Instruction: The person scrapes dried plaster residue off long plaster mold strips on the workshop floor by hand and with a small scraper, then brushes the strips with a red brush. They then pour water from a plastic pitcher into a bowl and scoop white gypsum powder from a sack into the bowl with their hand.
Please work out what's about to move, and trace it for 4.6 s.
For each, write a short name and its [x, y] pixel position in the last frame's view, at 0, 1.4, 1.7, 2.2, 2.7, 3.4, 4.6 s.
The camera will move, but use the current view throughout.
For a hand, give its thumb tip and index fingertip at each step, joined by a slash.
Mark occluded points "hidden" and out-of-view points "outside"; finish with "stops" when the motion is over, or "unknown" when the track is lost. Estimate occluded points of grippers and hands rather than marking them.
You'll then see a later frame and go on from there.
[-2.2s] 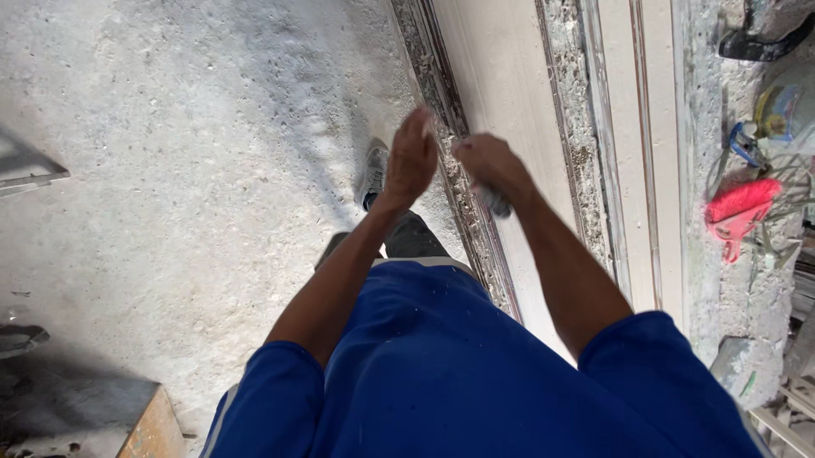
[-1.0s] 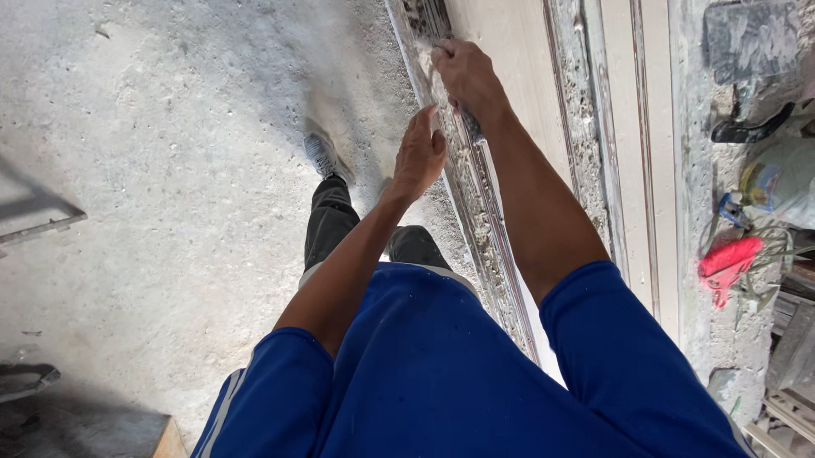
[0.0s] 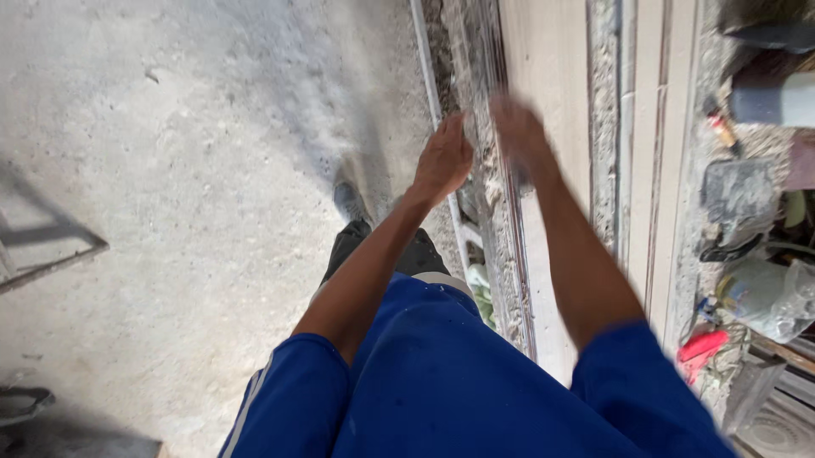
small metal scraper: [514, 153] [507, 213] outside [488, 200] [447, 147] [366, 58] [364, 202]
left hand: [465, 143]/[463, 113] [431, 9]/outside outside [389, 31]/outside [381, 27]/outside outside outside
right hand: [481, 103]/[480, 94] [504, 185]/[503, 190] outside [497, 189]/[488, 202] [456, 158]/[474, 138] [366, 67]/[390, 38] [379, 191]/[383, 192]

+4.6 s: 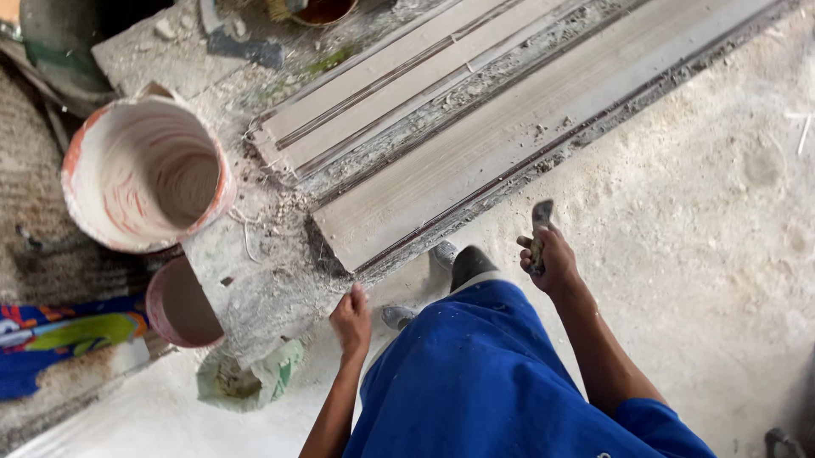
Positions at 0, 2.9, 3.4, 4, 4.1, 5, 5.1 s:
small metal scraper: [540, 235] outside hidden hidden hidden hidden hidden
red hand brush: hidden outside [290, 162] [244, 190] [236, 202] [211, 265] [227, 250]
left hand: [359, 286]/[361, 299] [378, 230]/[347, 244] [290, 220]/[267, 222] [269, 268]/[239, 269] [276, 268]/[238, 271] [279, 258]/[250, 246] [261, 252]/[233, 241]
right hand: [537, 233]/[533, 226] outside [316, 209]/[316, 194] [293, 238]/[287, 218] [294, 239]/[285, 220] [284, 275]/[267, 257] [294, 268]/[286, 252]

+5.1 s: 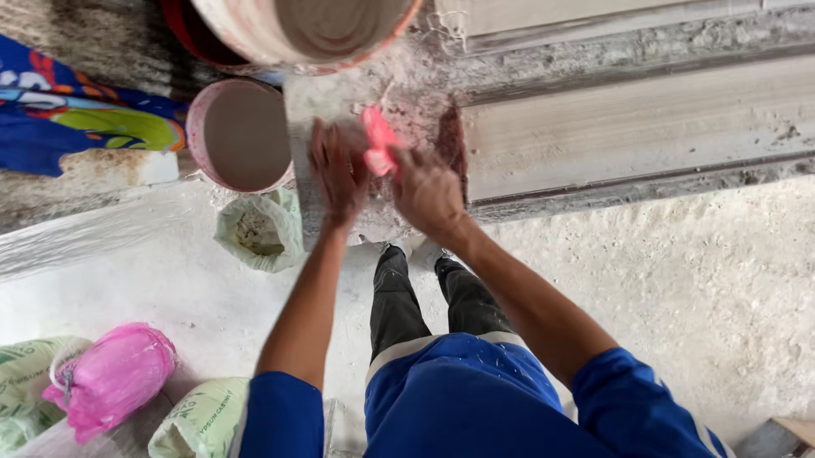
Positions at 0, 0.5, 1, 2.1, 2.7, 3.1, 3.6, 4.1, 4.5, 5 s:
red hand brush: [378, 140] [461, 181] [360, 158] [335, 203] [384, 216] [519, 194] outside outside [467, 87] outside
left hand: [368, 139]/[342, 110] [383, 91]/[373, 94] [344, 169]/[315, 140] [310, 176]/[324, 160] [224, 252]/[225, 262] [364, 218]/[340, 203] [467, 196]/[449, 176] [520, 165]/[467, 139] [513, 176]/[462, 156] [507, 157]/[458, 150]
right hand: [395, 175]/[391, 150] [467, 211]/[467, 207] [370, 196]/[359, 164] [333, 230]/[342, 225] [380, 235]/[376, 246] [536, 215]/[537, 201] [784, 163]/[796, 146] outside [503, 96]/[509, 93] outside

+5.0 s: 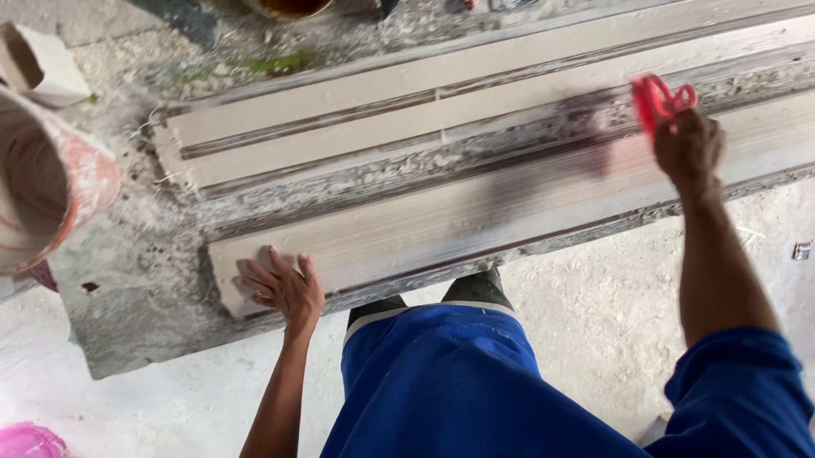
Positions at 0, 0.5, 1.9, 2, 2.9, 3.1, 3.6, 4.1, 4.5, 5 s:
red hand brush: [658, 104] [627, 127] [612, 213] [671, 203] [811, 160] outside outside outside [748, 82] outside
left hand: [306, 254]/[269, 248] [482, 209]/[427, 194] [446, 239]/[422, 224] [460, 243]/[437, 229] [571, 237]/[548, 227] [618, 220]/[593, 211] [681, 168]/[657, 154] [714, 173]/[651, 130] [705, 185]/[664, 137] [690, 189]/[631, 147]
right hand: [659, 108]/[661, 111] [642, 145]/[637, 120] [628, 230]/[624, 212] [683, 213]/[677, 195] outside outside outside outside [763, 87]/[757, 73] outside

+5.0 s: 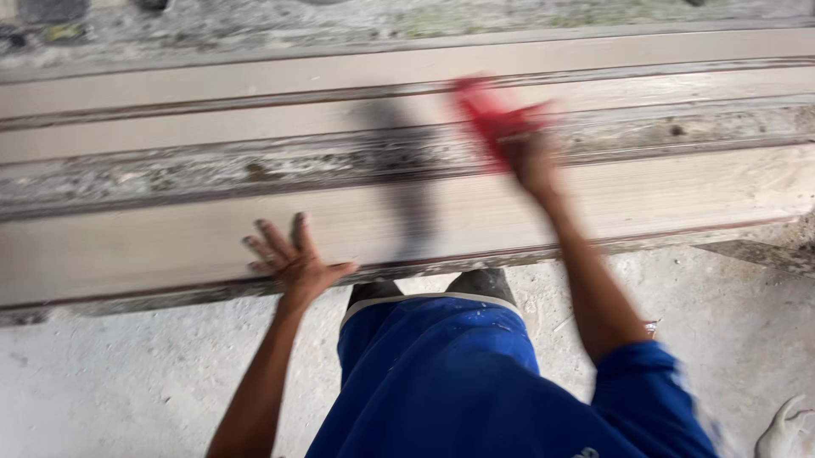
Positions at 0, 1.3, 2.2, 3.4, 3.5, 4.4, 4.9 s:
red hand brush: [494, 120] [792, 136] [765, 137] [732, 252] [800, 256] [639, 266] [632, 262]
left hand: [355, 269]/[294, 215] [470, 222]/[409, 192] [463, 207]/[409, 184] [443, 226]/[409, 200] [443, 227]/[407, 201] [446, 228]/[409, 201] [457, 213]/[433, 190]
right hand: [502, 134]/[509, 114] outside/[795, 148] [776, 149]/[753, 149] [744, 264]/[737, 260] [799, 266]/[793, 266] [641, 264]/[647, 269] [634, 262]/[635, 265]

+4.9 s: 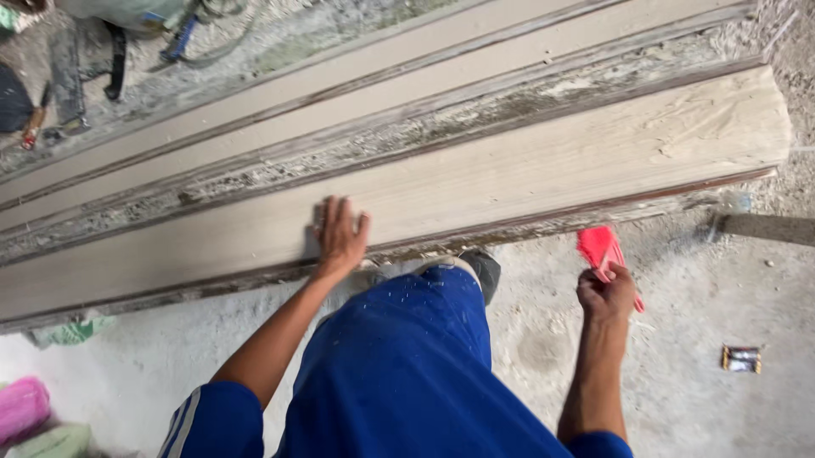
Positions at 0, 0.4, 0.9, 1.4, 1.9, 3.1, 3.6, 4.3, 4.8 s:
red hand brush: [602, 252] [568, 273] [220, 178] [165, 236] [166, 132] outside hidden hidden hidden
left hand: [368, 215]/[349, 197] [437, 238]/[436, 211] [257, 227]/[240, 210] [206, 269]/[195, 262] [209, 286]/[228, 295] [95, 213]/[129, 204] [43, 272]/[51, 271] outside outside
right hand: [609, 252]/[611, 256] [576, 279]/[573, 280] [225, 181]/[238, 179] [160, 232]/[169, 229] [170, 127]/[175, 130] [111, 225]/[105, 211] [208, 157]/[213, 159] [184, 239]/[200, 236] [127, 284]/[138, 280]

